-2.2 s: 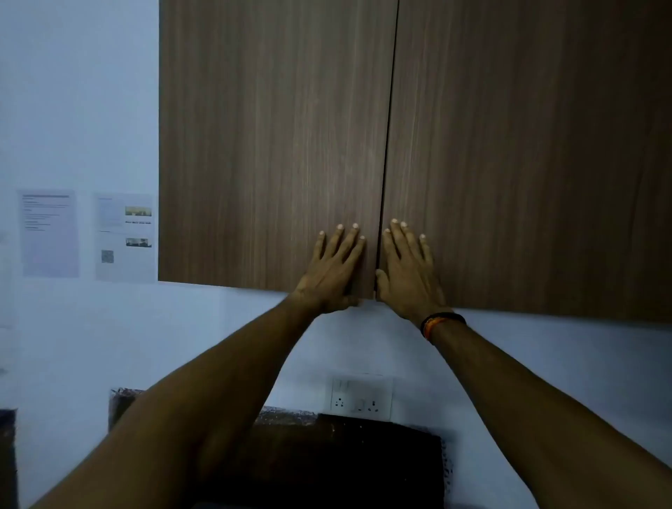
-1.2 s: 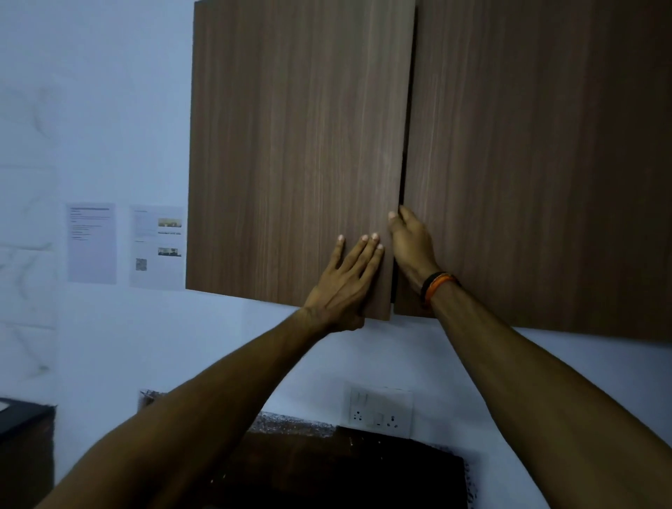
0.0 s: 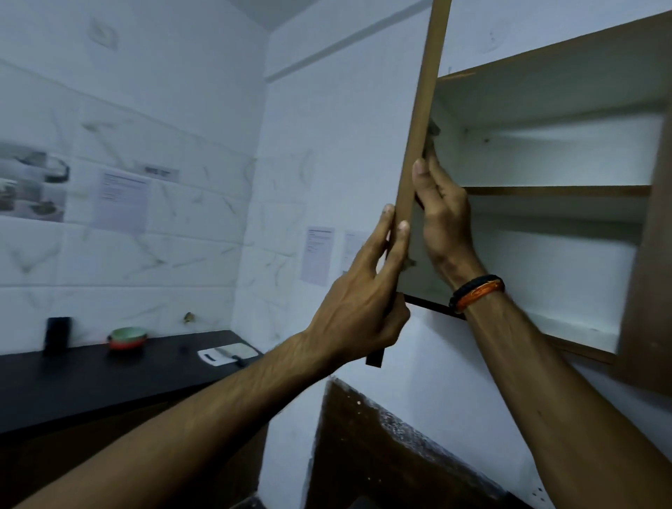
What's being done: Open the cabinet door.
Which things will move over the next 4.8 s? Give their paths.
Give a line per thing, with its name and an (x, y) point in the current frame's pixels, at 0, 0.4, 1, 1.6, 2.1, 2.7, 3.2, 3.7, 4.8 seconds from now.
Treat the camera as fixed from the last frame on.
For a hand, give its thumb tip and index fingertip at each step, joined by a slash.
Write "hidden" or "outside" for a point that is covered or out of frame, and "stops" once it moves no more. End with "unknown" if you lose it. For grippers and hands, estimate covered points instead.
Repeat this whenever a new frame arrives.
wooden cabinet door with white inner face: (414, 163) (364, 167) (342, 166) (337, 165) (403, 229) stops
wooden cabinet door with white inner face: (650, 273) (650, 273) (650, 273) (650, 273) (650, 273) outside outside outside hidden
left hand: (397, 292)/(401, 222) (285, 263)/(277, 203) (227, 264)/(249, 221) (274, 277)/(276, 235) (428, 320)/(425, 291) (612, 357)/(599, 307) (643, 330)/(634, 306) outside unknown
right hand: (416, 164)/(422, 144) (306, 197)/(315, 154) (277, 246)/(281, 199) (335, 273)/(326, 236) (508, 292)/(494, 259) outside outside outside unknown

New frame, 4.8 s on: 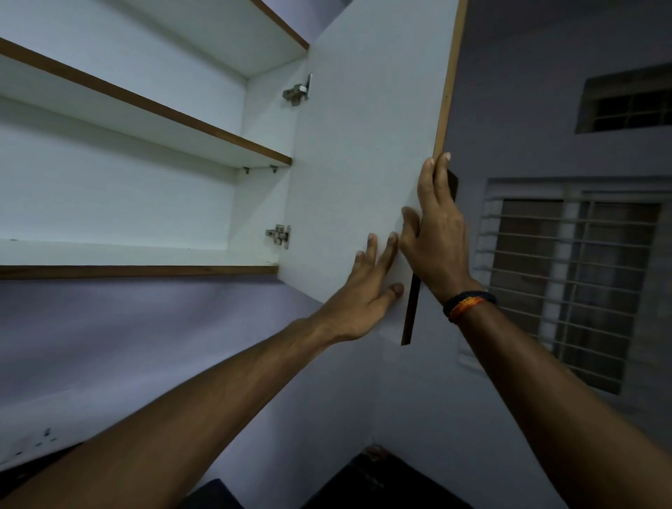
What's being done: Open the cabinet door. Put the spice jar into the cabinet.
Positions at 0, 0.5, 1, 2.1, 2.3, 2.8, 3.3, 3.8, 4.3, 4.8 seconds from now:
wooden cabinet door with white inner face: (370, 157) (386, 165) (384, 167) (370, 219) (370, 219) hidden hidden hidden hidden hidden
left hand: (402, 282)/(392, 232) (418, 312)/(427, 267) (404, 309)/(425, 269) (220, 328)/(231, 276) (132, 352)/(142, 291) outside outside outside outside outside
right hand: (407, 213)/(430, 160) (470, 237)/(460, 200) (443, 248)/(451, 208) (271, 287)/(266, 251) (196, 309)/(192, 271) outside outside outside outside outside

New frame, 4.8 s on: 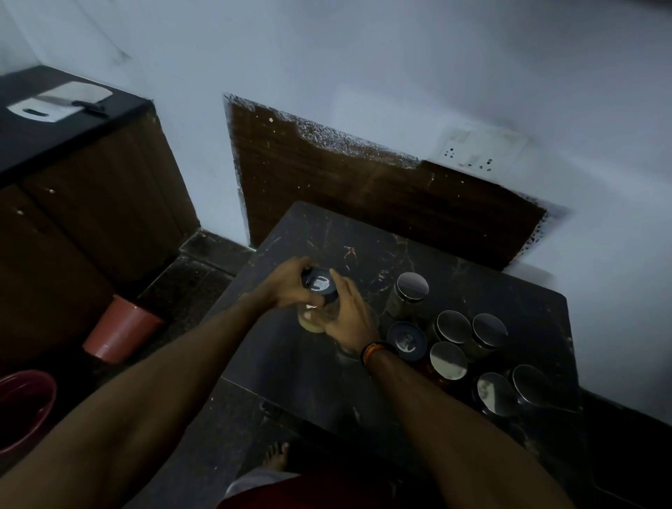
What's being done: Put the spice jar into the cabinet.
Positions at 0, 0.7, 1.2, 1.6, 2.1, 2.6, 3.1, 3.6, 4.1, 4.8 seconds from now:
gray-lidded jar labeled Garam Masala: (317, 299) (381, 234) (417, 180) (448, 128) (471, 101) outside outside outside outside outside
left hand: (327, 300)/(319, 272) (363, 240)/(373, 225) (419, 210)/(402, 163) (431, 160)/(428, 117) (460, 145)/(450, 70) outside outside outside outside outside
right hand: (306, 314)/(332, 270) (381, 229)/(401, 197) (421, 169)/(457, 158) (485, 119)/(473, 115) (497, 73)/(498, 78) outside outside outside outside outside

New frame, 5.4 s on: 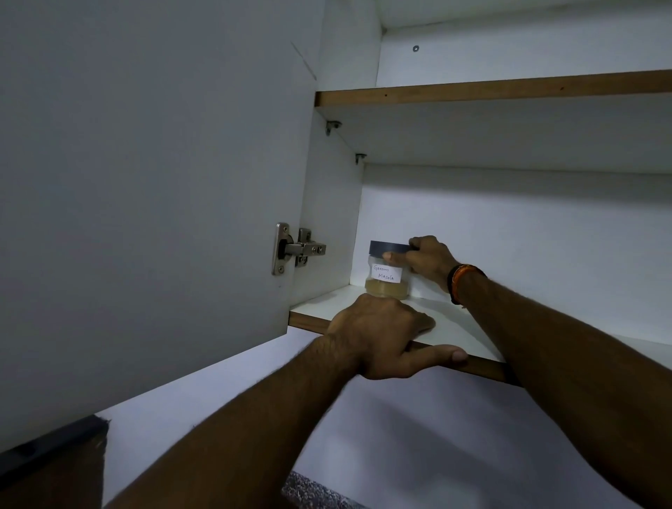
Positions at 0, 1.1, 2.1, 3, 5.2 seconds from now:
left hand: (459, 344)/(419, 336) (457, 341)/(442, 335) outside outside outside/(585, 367)
right hand: (385, 255)/(401, 256) (467, 270)/(468, 262) outside unknown

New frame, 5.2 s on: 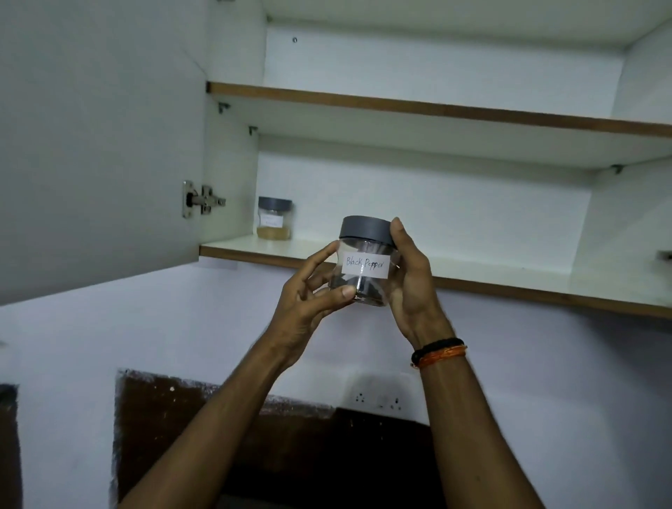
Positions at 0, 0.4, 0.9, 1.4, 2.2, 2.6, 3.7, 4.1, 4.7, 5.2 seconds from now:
gray-lidded jar labeled Black Pepper: (365, 261) (358, 237) (346, 227) (318, 226) (308, 224) stops
left hand: (354, 292)/(338, 246) (346, 264)/(335, 219) (329, 275)/(328, 250) (326, 266)/(329, 250) (324, 264)/(329, 249) (326, 265)/(329, 250) (326, 277)/(328, 260) (356, 441)/(364, 397) outside outside
right hand: (386, 226)/(365, 233) (361, 206)/(358, 210) (338, 205)/(353, 207) (308, 209)/(322, 216) (308, 214)/(314, 212) (318, 217)/(319, 209) (370, 280)/(360, 275) (373, 418)/(366, 417) outside outside

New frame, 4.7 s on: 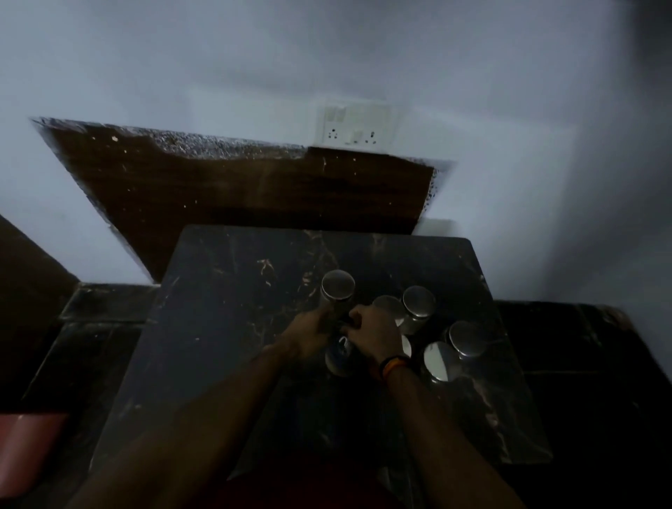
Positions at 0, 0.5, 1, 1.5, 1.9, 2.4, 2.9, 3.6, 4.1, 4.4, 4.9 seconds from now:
gray-lidded jar labeled Coriander Powder: (341, 354) (338, 344) (331, 314) (346, 256) (358, 217) (375, 139) outside outside outside outside outside
left hand: (331, 333)/(338, 316) (315, 340)/(329, 322) (301, 302)/(325, 314) (320, 272)/(323, 259) (350, 256)/(334, 221) (361, 191)/(341, 148) (386, 19)/outside outside outside outside outside
right hand: (344, 330)/(349, 325) (327, 360)/(345, 324) (329, 335)/(333, 280) (353, 261)/(369, 223) (369, 207)/(379, 186) (389, 129)/(392, 109) outside outside outside outside outside

